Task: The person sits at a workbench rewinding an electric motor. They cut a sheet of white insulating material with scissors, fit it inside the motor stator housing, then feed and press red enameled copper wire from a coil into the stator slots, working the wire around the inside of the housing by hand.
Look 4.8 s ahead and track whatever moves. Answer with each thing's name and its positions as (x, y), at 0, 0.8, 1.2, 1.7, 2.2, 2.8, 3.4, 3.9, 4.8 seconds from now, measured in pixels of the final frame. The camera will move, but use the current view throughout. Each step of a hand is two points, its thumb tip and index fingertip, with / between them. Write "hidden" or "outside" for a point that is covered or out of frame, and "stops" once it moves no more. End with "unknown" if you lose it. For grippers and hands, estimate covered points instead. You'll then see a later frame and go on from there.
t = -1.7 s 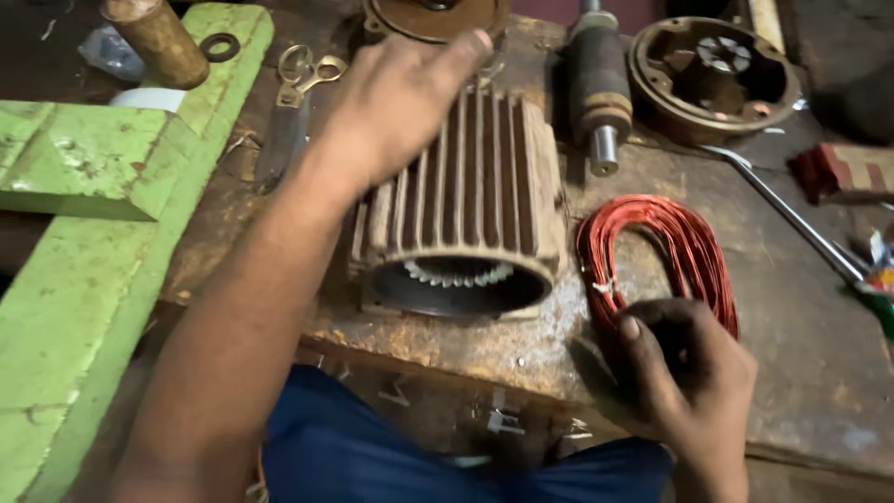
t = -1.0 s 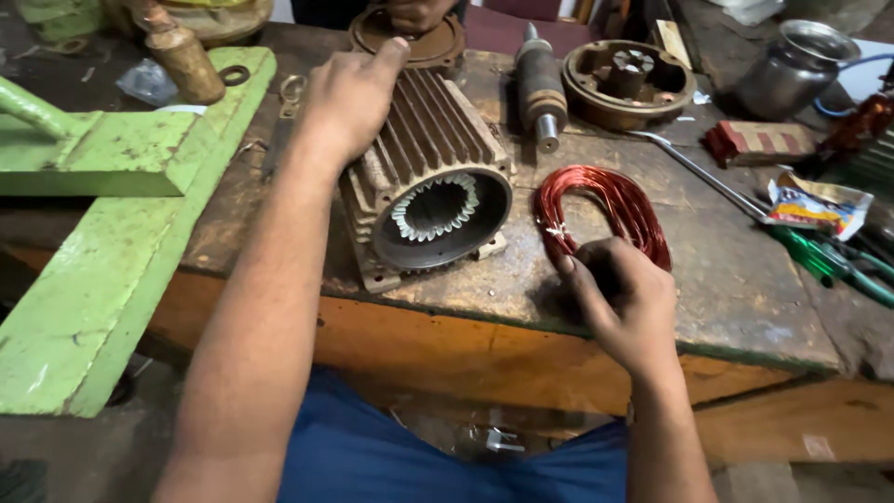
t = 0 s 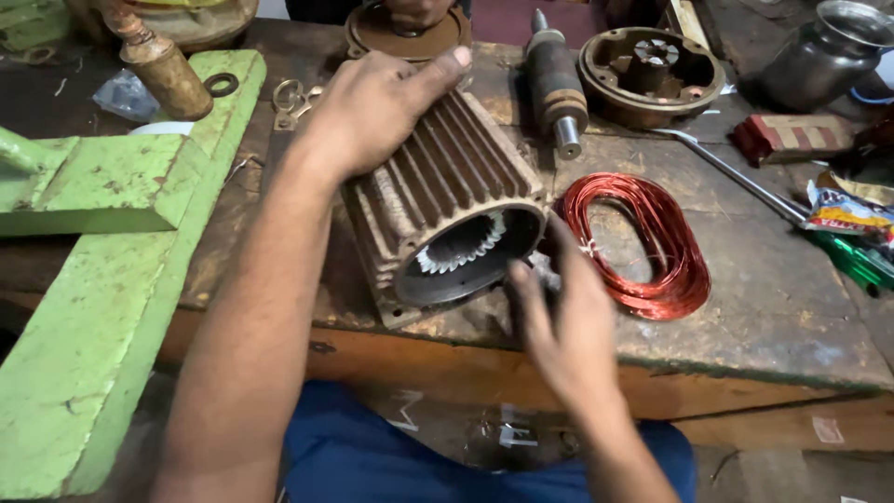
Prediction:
finned metal motor stator housing: (440, 203) (429, 219) (424, 224) stops
small red copper wire coil: hidden hidden hidden hidden (635, 257) (690, 418) (613, 434) outside outside
left hand: (455, 64)/(442, 73) (306, 244)/(324, 230) (437, 397)/(416, 361) (603, 331)/(600, 282) (589, 337)/(603, 293) (638, 374)/(641, 333) (554, 371)/(580, 368) (522, 436)/(543, 428) (486, 462)/(497, 460)
right hand: (530, 266)/(555, 227) (522, 242)/(504, 210) (746, 344)/(751, 327) (623, 306)/(624, 257) (629, 291)/(636, 273) (841, 439)/(791, 433) (693, 476)/(693, 482) outside outside

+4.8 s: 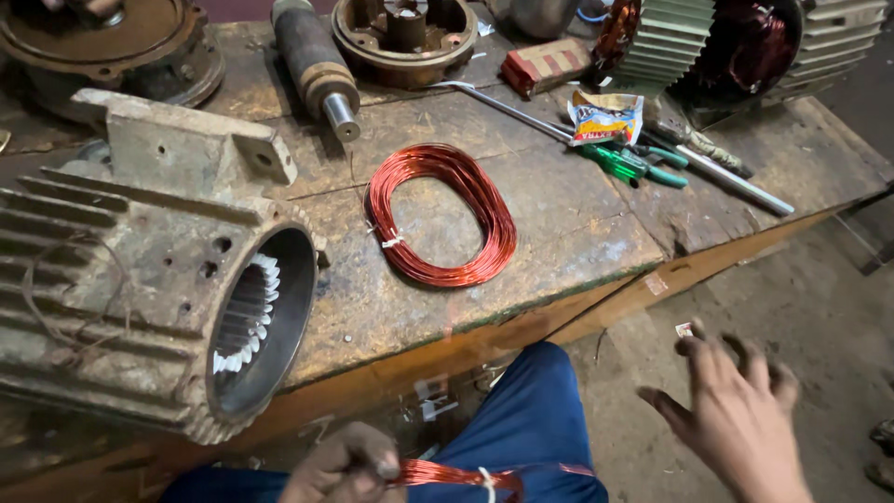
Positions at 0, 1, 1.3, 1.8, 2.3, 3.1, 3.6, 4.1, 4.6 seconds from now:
small red copper wire coil: (454, 482) (497, 452) (505, 446) (502, 442) (433, 468) (441, 466) (428, 464) (430, 424) (374, 308)
left hand: (375, 477)/(386, 467) (477, 467)/(474, 467) (471, 464)/(466, 473) (434, 493)/(464, 466) outside outside/(445, 430) (394, 496)/(432, 434) (405, 473)/(450, 421) (124, 461)/(176, 437)
right hand: (648, 386)/(694, 339) (523, 431)/(526, 434) (522, 434)/(519, 427) (523, 408)/(524, 379) (450, 464)/(455, 390) (470, 475)/(466, 391) (462, 496)/(457, 413) (440, 472)/(473, 399) (375, 338)/(397, 330)

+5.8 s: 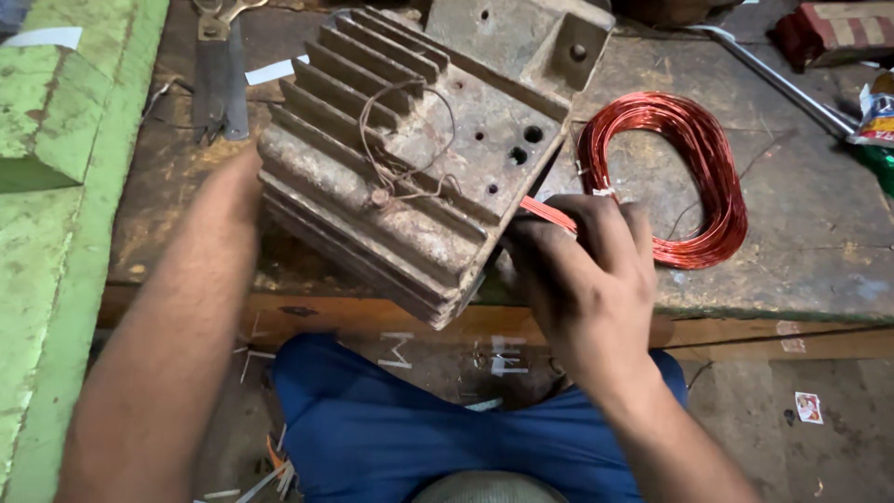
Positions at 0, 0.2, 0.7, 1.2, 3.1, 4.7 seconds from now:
finned metal motor stator housing: (426, 154) (419, 155) (420, 151) (375, 146) (407, 167) (407, 167)
small red copper wire coil: (545, 217) (545, 207) (532, 219) (475, 193) (513, 217) (513, 217)
brass-handled scissors: (217, 49) (217, 49) (217, 49) (217, 49) hidden outside
left hand: (346, 117)/(358, 114) (349, 116)/(360, 112) (331, 110)/(341, 105) (283, 123)/(292, 116) unknown
right hand: (510, 252)/(521, 222) (496, 253)/(520, 217) (548, 278)/(528, 238) (532, 268)/(505, 214) outside outside

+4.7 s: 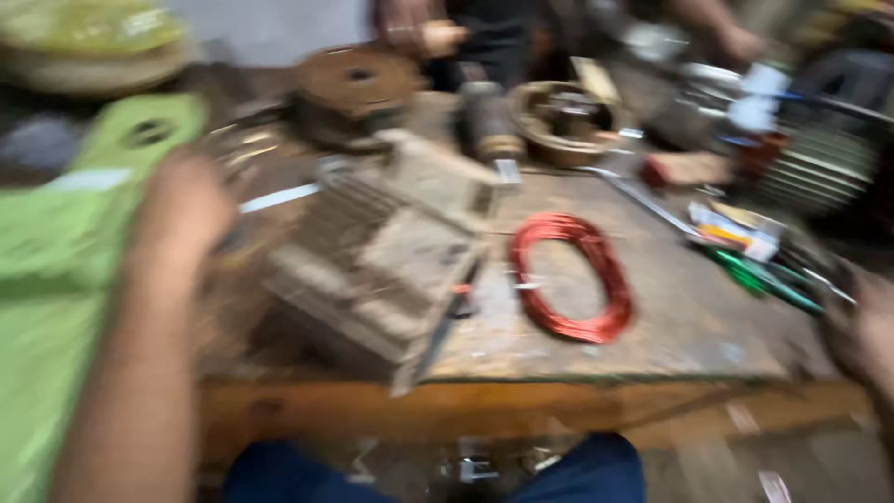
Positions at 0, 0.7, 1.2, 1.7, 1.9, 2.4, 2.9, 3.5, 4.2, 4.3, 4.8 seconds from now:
brass-handled scissors: (240, 156) (444, 311) (661, 475) outside outside outside outside outside outside outside outside
white insulating sheet: (758, 95) (758, 95) (758, 95) (677, 269) (674, 335) outside outside (764, 419) (738, 419) (734, 419) (730, 456)
left hand: (262, 174)/(217, 183) (359, 263)/(351, 209) (598, 451)/(657, 411) (725, 379)/(704, 273) (657, 410)/(690, 368) outside/(578, 438) outside (726, 469)/(699, 438) (697, 482)/(676, 466) (691, 478)/(670, 463) outside/(663, 495)
right hand: (819, 287)/(841, 262) outside outside outside outside outside outside outside outside outside outside

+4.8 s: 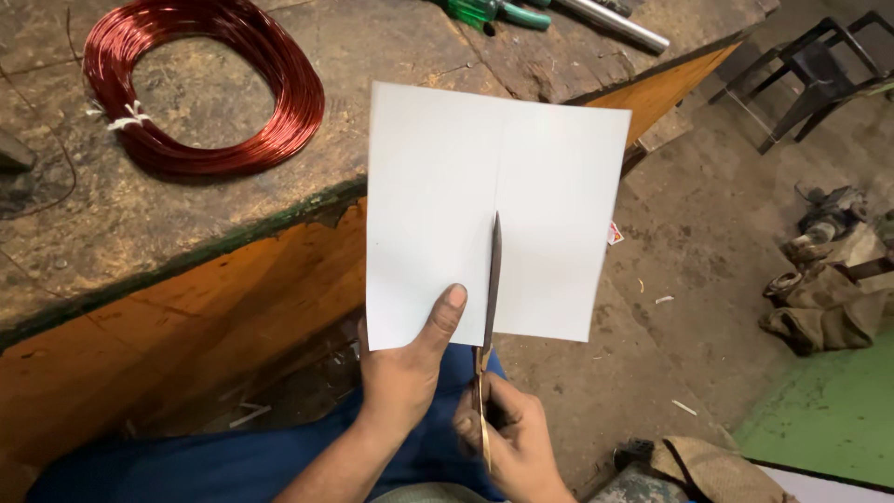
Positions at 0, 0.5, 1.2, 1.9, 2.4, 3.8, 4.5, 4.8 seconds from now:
brass-handled scissors: (483, 342) (504, 326) (521, 314) (509, 332) (459, 360) (436, 360) (467, 338) (473, 327)
white insulating sheet: (489, 217) (506, 248) (507, 271) (478, 288) (424, 329) (406, 312) (418, 310) (429, 333)
white insulating sheet offcut: hidden hidden hidden hidden hidden (492, 314) (536, 346) (496, 332)
left hand: (460, 294)/(446, 288) (472, 322)/(462, 315) (477, 341)/(464, 332) (463, 365)/(469, 342) (416, 396)/(417, 370) (409, 355)/(418, 341) (445, 354)/(444, 328) (406, 312)/(406, 303)
right hand: (456, 417)/(464, 413) (478, 398)/(473, 388) (495, 382)/(490, 384) (481, 398)/(468, 368) (439, 419)/(425, 401) (463, 346)/(440, 382) (506, 350)/(485, 389) (510, 352)/(477, 359)

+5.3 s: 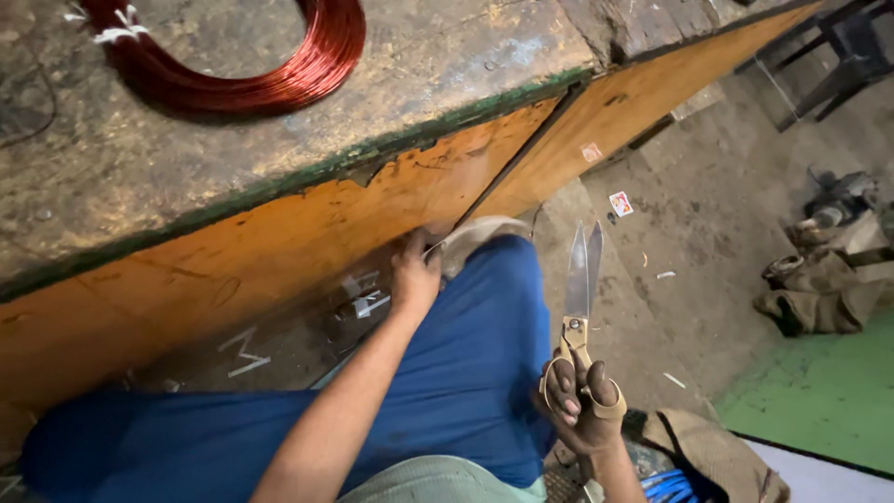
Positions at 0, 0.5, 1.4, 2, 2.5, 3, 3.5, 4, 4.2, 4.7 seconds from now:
brass-handled scissors: (577, 328) (535, 318) (485, 355) (482, 357) (486, 343) (488, 342) (532, 262) outside stops
white insulating sheet: (475, 235) (464, 240) (572, 232) (490, 228) (541, 244) (592, 252) (672, 158) outside stops
narrow white insulating strip: hidden hidden hidden hidden hidden hidden (505, 191) (394, 375) (357, 351) (291, 394)
left hand: (443, 241)/(432, 227) (408, 258)/(400, 248) (452, 270)/(449, 256) (454, 232)/(442, 238) (474, 246)/(468, 250) (475, 250)/(467, 260) (505, 151)/(493, 161) (367, 332)/(355, 306) (310, 383)/(301, 368) (272, 413)/(239, 408)
right hand: (606, 364)/(570, 386) (527, 371)/(521, 379) (473, 435)/(472, 415) (463, 433)/(479, 429) (462, 426)/(467, 392) (474, 424)/(471, 400) (526, 360)/(524, 348) (476, 253)/(465, 208) (376, 353)/(364, 335) (324, 383)/(313, 359)

